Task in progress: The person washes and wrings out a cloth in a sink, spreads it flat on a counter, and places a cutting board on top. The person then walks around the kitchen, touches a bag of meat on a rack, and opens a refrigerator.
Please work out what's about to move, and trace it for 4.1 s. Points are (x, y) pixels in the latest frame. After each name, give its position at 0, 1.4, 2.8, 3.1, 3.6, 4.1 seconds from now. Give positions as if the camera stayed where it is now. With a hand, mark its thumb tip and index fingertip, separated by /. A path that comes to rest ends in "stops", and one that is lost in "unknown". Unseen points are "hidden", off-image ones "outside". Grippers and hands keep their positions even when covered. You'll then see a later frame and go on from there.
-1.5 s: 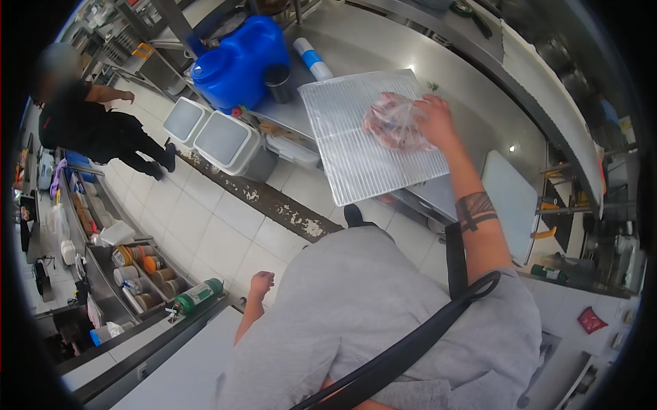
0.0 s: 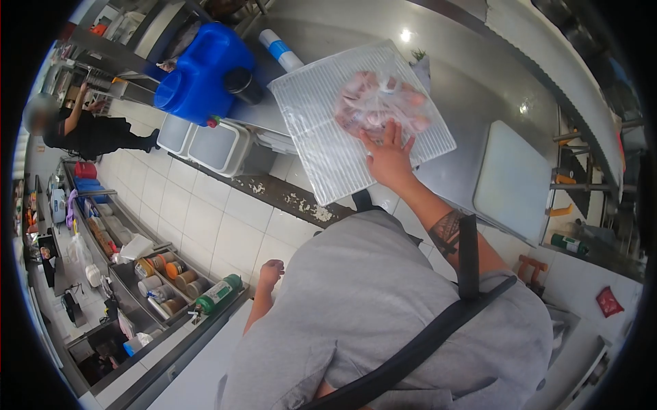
left hand: (281, 263)/(283, 263) (283, 266)/(283, 266) (267, 308)/(270, 308) (276, 317)/(280, 317) (222, 310)/(227, 311) (221, 305)/(225, 305)
right hand: (373, 158)/(365, 131) (366, 157)/(365, 135) (286, 257)/(289, 246) (288, 237)/(298, 234) (222, 216)/(229, 212) (174, 214)/(178, 212)

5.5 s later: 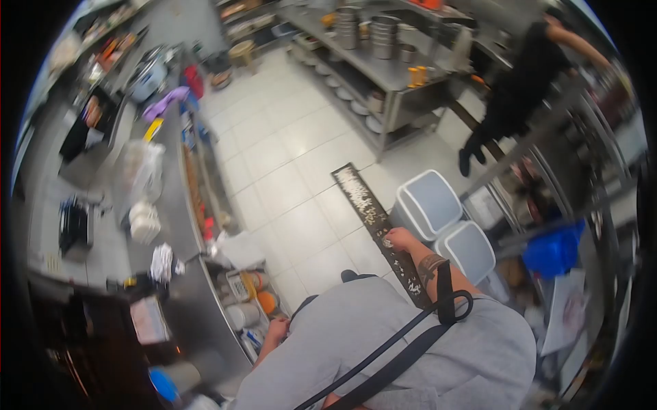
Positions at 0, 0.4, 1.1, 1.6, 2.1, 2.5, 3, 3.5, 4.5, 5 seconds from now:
left hand: (289, 320)/(290, 322) (289, 281)/(289, 281) (342, 307)/(343, 304) (451, 342)/(448, 337) (381, 330)/(376, 327) (394, 331)/(389, 330) (363, 322)/(365, 320) (401, 282)/(397, 280) (447, 342)/(442, 340) (460, 340)/(460, 338)
right hand: (387, 238)/(387, 239) (415, 321)/(416, 323) (410, 384)/(409, 382) (439, 405)/(436, 403) (470, 393)/(469, 391) outside/(485, 408) (465, 399)/(464, 397) outside/(419, 409) outside outside

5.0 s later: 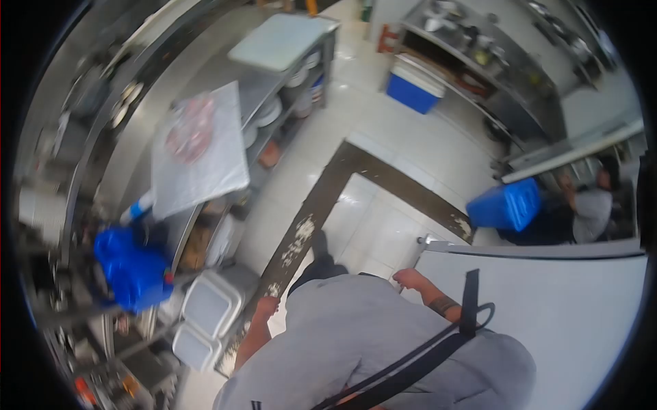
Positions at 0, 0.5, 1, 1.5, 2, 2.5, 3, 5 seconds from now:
left hand: (279, 304)/(278, 303) (305, 196)/(306, 199) (313, 162)/(315, 162) (339, 111)/(338, 113) (363, 54)/(363, 58) (354, 63)/(351, 64) (387, 51)/(388, 54) outside
right hand: (396, 279)/(394, 279) (415, 258)/(411, 258) (427, 216)/(423, 215) (436, 181)/(435, 183) (406, 141)/(403, 142) (434, 131)/(431, 134) (445, 133)/(445, 135) (378, 24)/(379, 26)

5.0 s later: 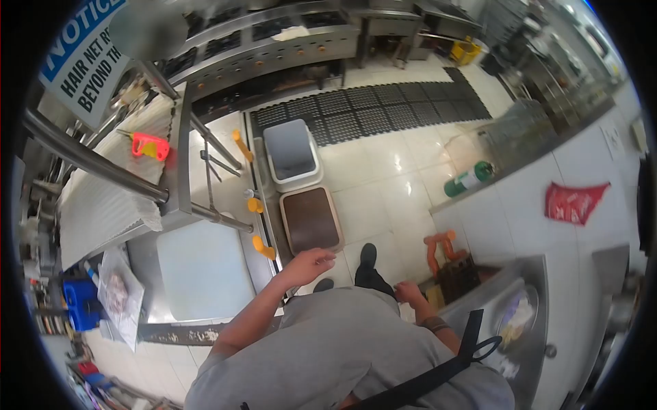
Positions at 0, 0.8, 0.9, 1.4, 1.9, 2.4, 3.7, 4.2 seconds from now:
left hand: (332, 264)/(332, 257) (343, 235)/(343, 239) (348, 233)/(348, 237) (347, 195)/(347, 201) (333, 159)/(330, 158) (331, 152)/(329, 152) (293, 50)/(291, 54) (315, 97)/(316, 102)
right hand: (394, 289)/(394, 288) (426, 211)/(424, 214) (426, 216)/(424, 215) (444, 208)/(445, 212) (422, 134)/(421, 139) (429, 126)/(430, 132) (376, 60)/(376, 63) (349, 48)/(349, 49)

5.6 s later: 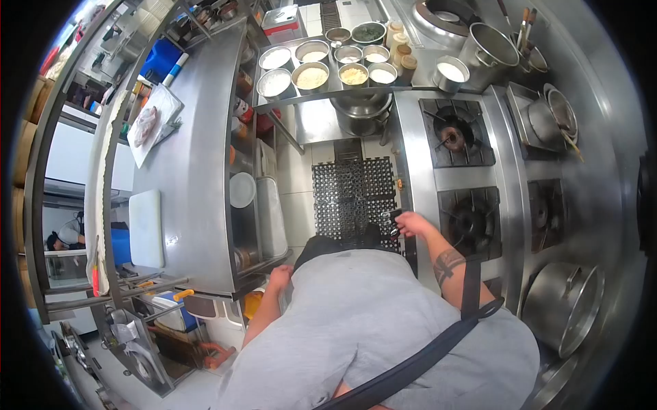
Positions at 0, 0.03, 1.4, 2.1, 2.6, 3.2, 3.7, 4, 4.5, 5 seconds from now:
left hand: (292, 271)/(293, 273) (293, 266)/(294, 268) (288, 159)/(287, 165) (314, 158)/(315, 164) (313, 160)/(313, 166) (308, 159)/(309, 165) (311, 170)/(311, 175) (312, 174)/(312, 179) (314, 228)/(316, 231) (362, 296)/(359, 294)
right hand: (396, 219)/(395, 223) (395, 213)/(395, 217) (356, 87)/(367, 91) (344, 53)/(353, 57) (365, 52)/(365, 53) (369, 40)/(368, 40) (363, 49)/(363, 49) (333, 44)/(333, 41) (327, 149)/(331, 147) (302, 191)/(304, 189)

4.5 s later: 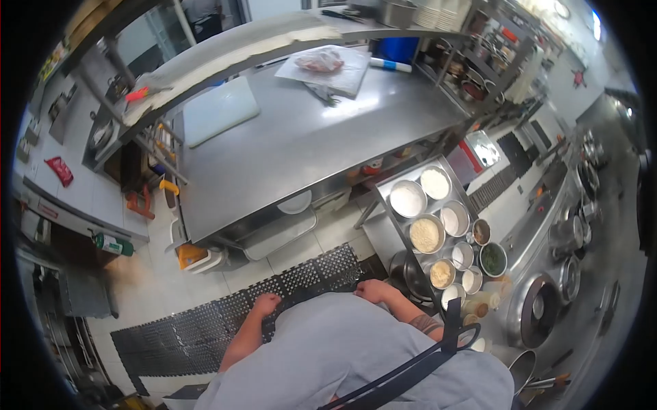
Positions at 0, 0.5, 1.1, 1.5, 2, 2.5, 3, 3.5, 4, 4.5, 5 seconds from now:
small metal spoon: hidden hidden hidden hidden hidden hidden hidden hidden hidden (154, 119) (162, 100)
left hand: (280, 299)/(279, 300) (242, 348)/(243, 344) (233, 357)/(238, 357) (180, 343)/(183, 343) (173, 345)/(176, 345) (129, 326)/(132, 328) (120, 284)/(122, 285) (111, 224)/(113, 226) (123, 159)/(125, 160) (138, 113)/(140, 115) (159, 96)/(161, 97)
right hand: (355, 294)/(359, 293) (309, 278)/(312, 277) (211, 292)/(215, 291) (179, 286)/(185, 287) (174, 276)/(180, 276) (140, 269)/(144, 267) (156, 245)/(159, 246) (148, 198)/(151, 196) (146, 163)/(145, 168) (150, 112)/(152, 119) (169, 116)/(172, 120)

